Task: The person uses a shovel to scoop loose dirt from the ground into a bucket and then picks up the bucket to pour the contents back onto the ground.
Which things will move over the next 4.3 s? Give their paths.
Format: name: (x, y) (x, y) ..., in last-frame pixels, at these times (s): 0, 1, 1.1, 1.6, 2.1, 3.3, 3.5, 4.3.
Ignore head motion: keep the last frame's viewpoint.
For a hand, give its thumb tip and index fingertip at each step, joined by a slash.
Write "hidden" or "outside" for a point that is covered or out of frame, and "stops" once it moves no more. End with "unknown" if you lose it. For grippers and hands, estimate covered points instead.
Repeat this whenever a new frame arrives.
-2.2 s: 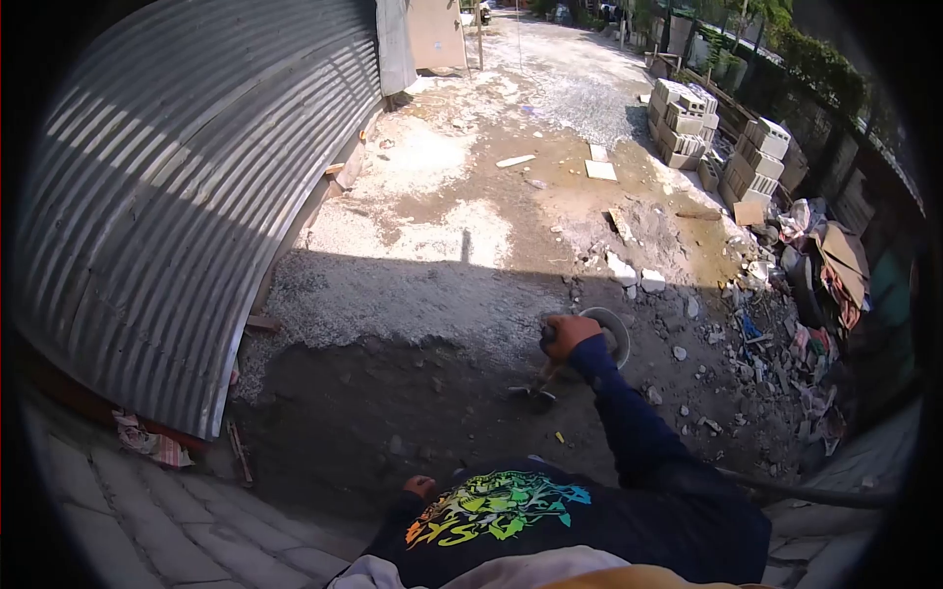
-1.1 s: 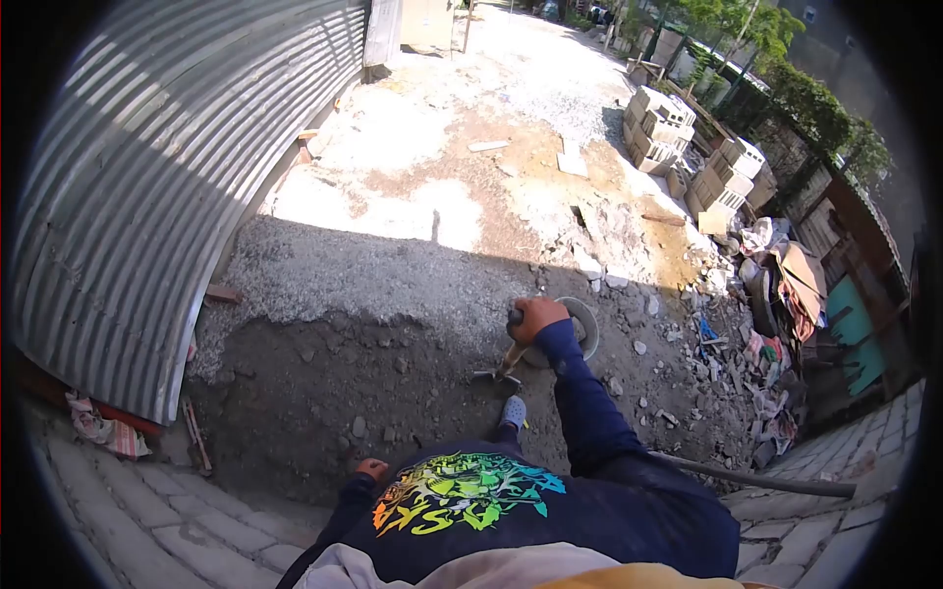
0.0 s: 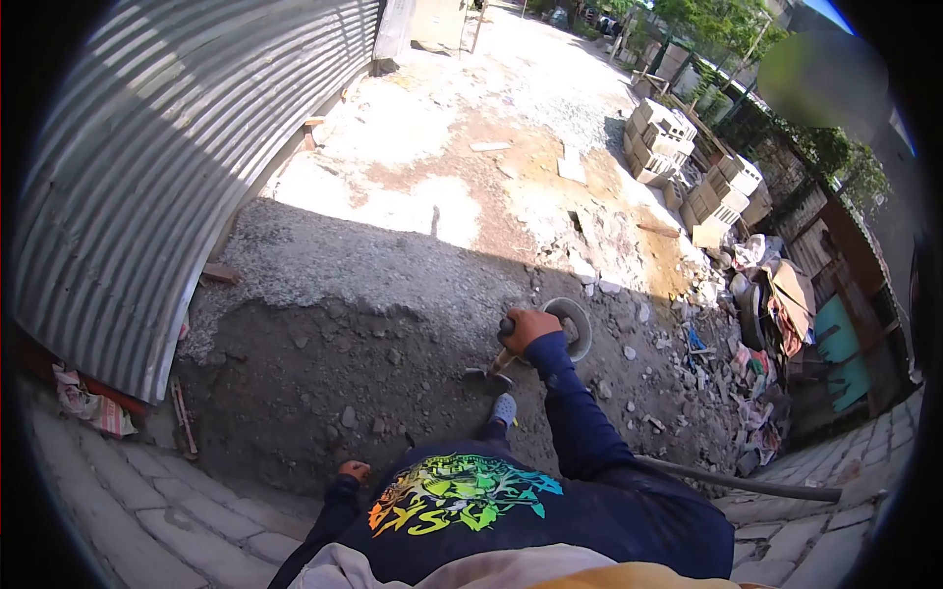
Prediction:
shovel with black D-handle: (501, 358) (507, 361) (508, 361) (508, 360) (505, 364) (564, 351) (566, 349) (574, 352)
left hand: (370, 464)/(368, 465) (375, 464)/(371, 466) (375, 464)/(371, 466) (376, 466)/(373, 467) (381, 471)/(377, 471) (410, 472)/(404, 472) (405, 467)/(401, 468) (420, 470)/(415, 471)
right hand: (507, 334)/(514, 325) (512, 336)/(518, 329) (512, 336)/(518, 329) (511, 337)/(518, 329) (514, 342)/(520, 335) (562, 320)/(562, 314) (566, 316)/(566, 310) (579, 323)/(578, 317)

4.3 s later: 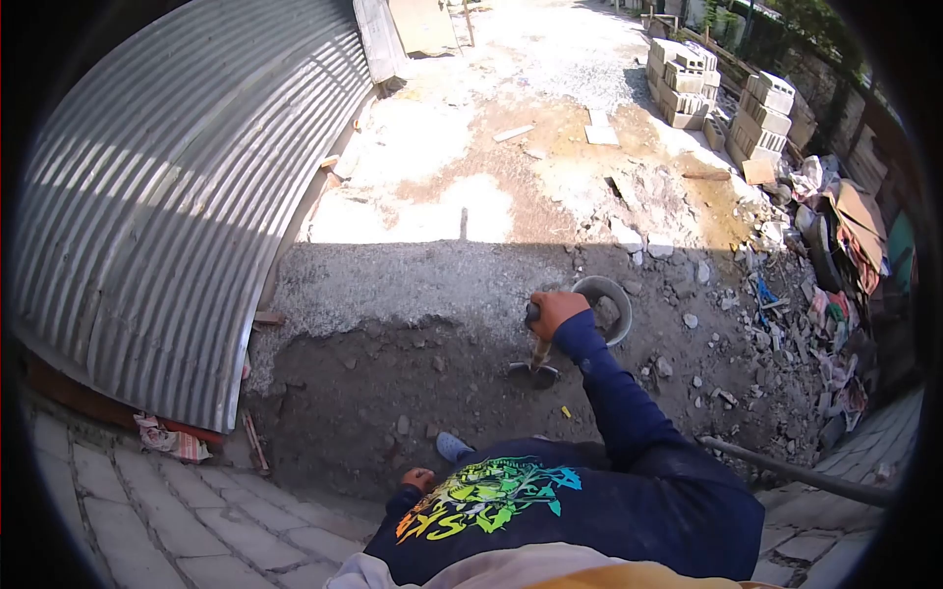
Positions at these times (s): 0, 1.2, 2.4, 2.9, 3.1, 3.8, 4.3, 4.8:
shovel with black D-handle: (539, 350) (545, 349) (547, 346) (545, 347) (544, 348) (535, 349) (492, 355) (477, 368)
left hand: (434, 472)/(433, 473) (442, 475)/(441, 474) (444, 474)/(442, 475) (446, 477)/(444, 477) (445, 478)/(442, 478) (443, 477)/(442, 477) (415, 492)/(416, 494) (396, 496)/(398, 497)
right hand: (539, 317)/(541, 309) (544, 314)/(548, 306) (547, 311)/(551, 303) (545, 311)/(548, 304) (543, 311)/(546, 305) (541, 315)/(546, 307) (503, 324)/(510, 310) (492, 345)/(500, 331)

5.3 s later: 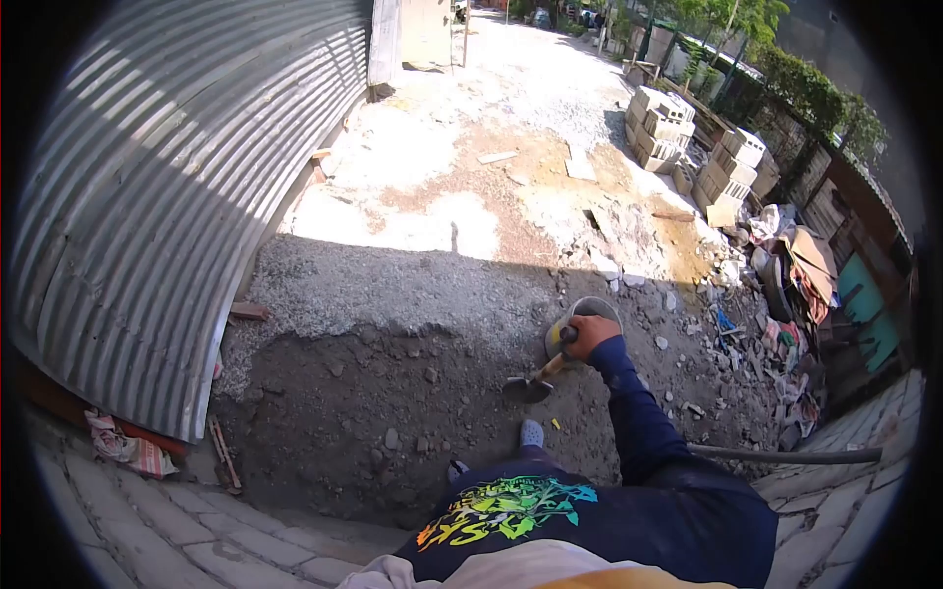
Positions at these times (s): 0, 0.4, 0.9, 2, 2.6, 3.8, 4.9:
left hand: (408, 514)/(407, 516) (408, 515)/(406, 518) (407, 519)/(406, 522) (404, 517)/(403, 519) (402, 519)/(401, 521) (412, 528)/(410, 529) (414, 536)/(412, 537)
right hand: (571, 343)/(576, 334) (570, 341)/(575, 333) (567, 344)/(572, 333) (569, 353)/(573, 344) (567, 355)/(571, 346) (560, 354)/(566, 341) (556, 355)/(564, 343)

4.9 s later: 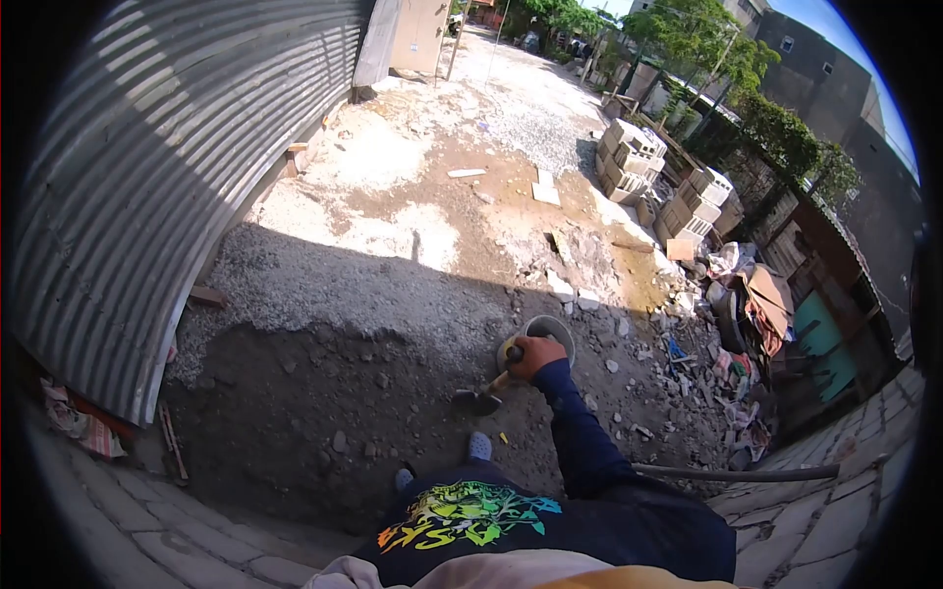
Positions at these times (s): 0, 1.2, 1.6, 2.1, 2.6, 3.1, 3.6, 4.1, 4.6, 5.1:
shovel with black D-handle: (501, 380) (502, 381) (508, 379) (530, 374) (545, 346) (546, 343) (541, 351) (536, 360) (540, 359) (543, 359)
left hand: (362, 540)/(361, 542) (364, 539)/(362, 541) (367, 540)/(364, 542) (379, 530)/(375, 532) (373, 498)/(363, 499) (357, 541)/(354, 545) (403, 549)/(397, 549) (400, 534)/(391, 536) (409, 543)/(398, 544) (414, 540)/(404, 541)
right hand: (513, 363)/(521, 353) (516, 362)/(520, 351) (524, 362)/(529, 346) (557, 352)/(560, 337) (562, 308)/(563, 300) (557, 294)/(555, 289) (554, 303)/(554, 302) (545, 316)/(544, 309) (555, 315)/(555, 311) (558, 314)/(558, 309)

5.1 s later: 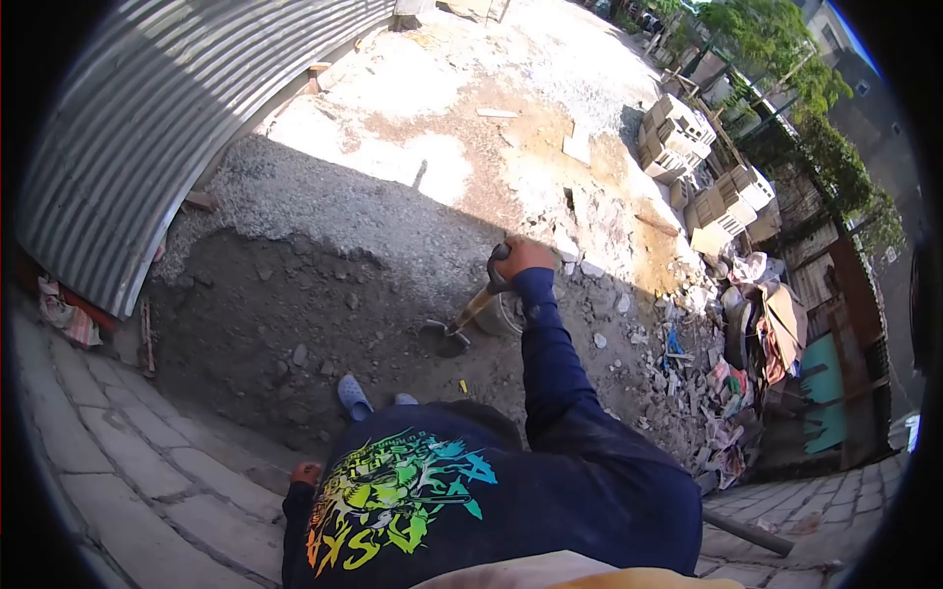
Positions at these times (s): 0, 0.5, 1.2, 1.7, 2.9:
shovel with black D-handle: (476, 305) (458, 312) (451, 317) (455, 306) (401, 281)
left hand: (321, 465)/(315, 464) (326, 463)/(319, 465) (323, 462)/(316, 463) (319, 470)/(315, 471) (238, 406)/(238, 409)
right hand: (503, 257)/(507, 252) (494, 254)/(503, 243) (491, 255)/(503, 239) (503, 245)/(516, 234) (409, 266)/(420, 261)

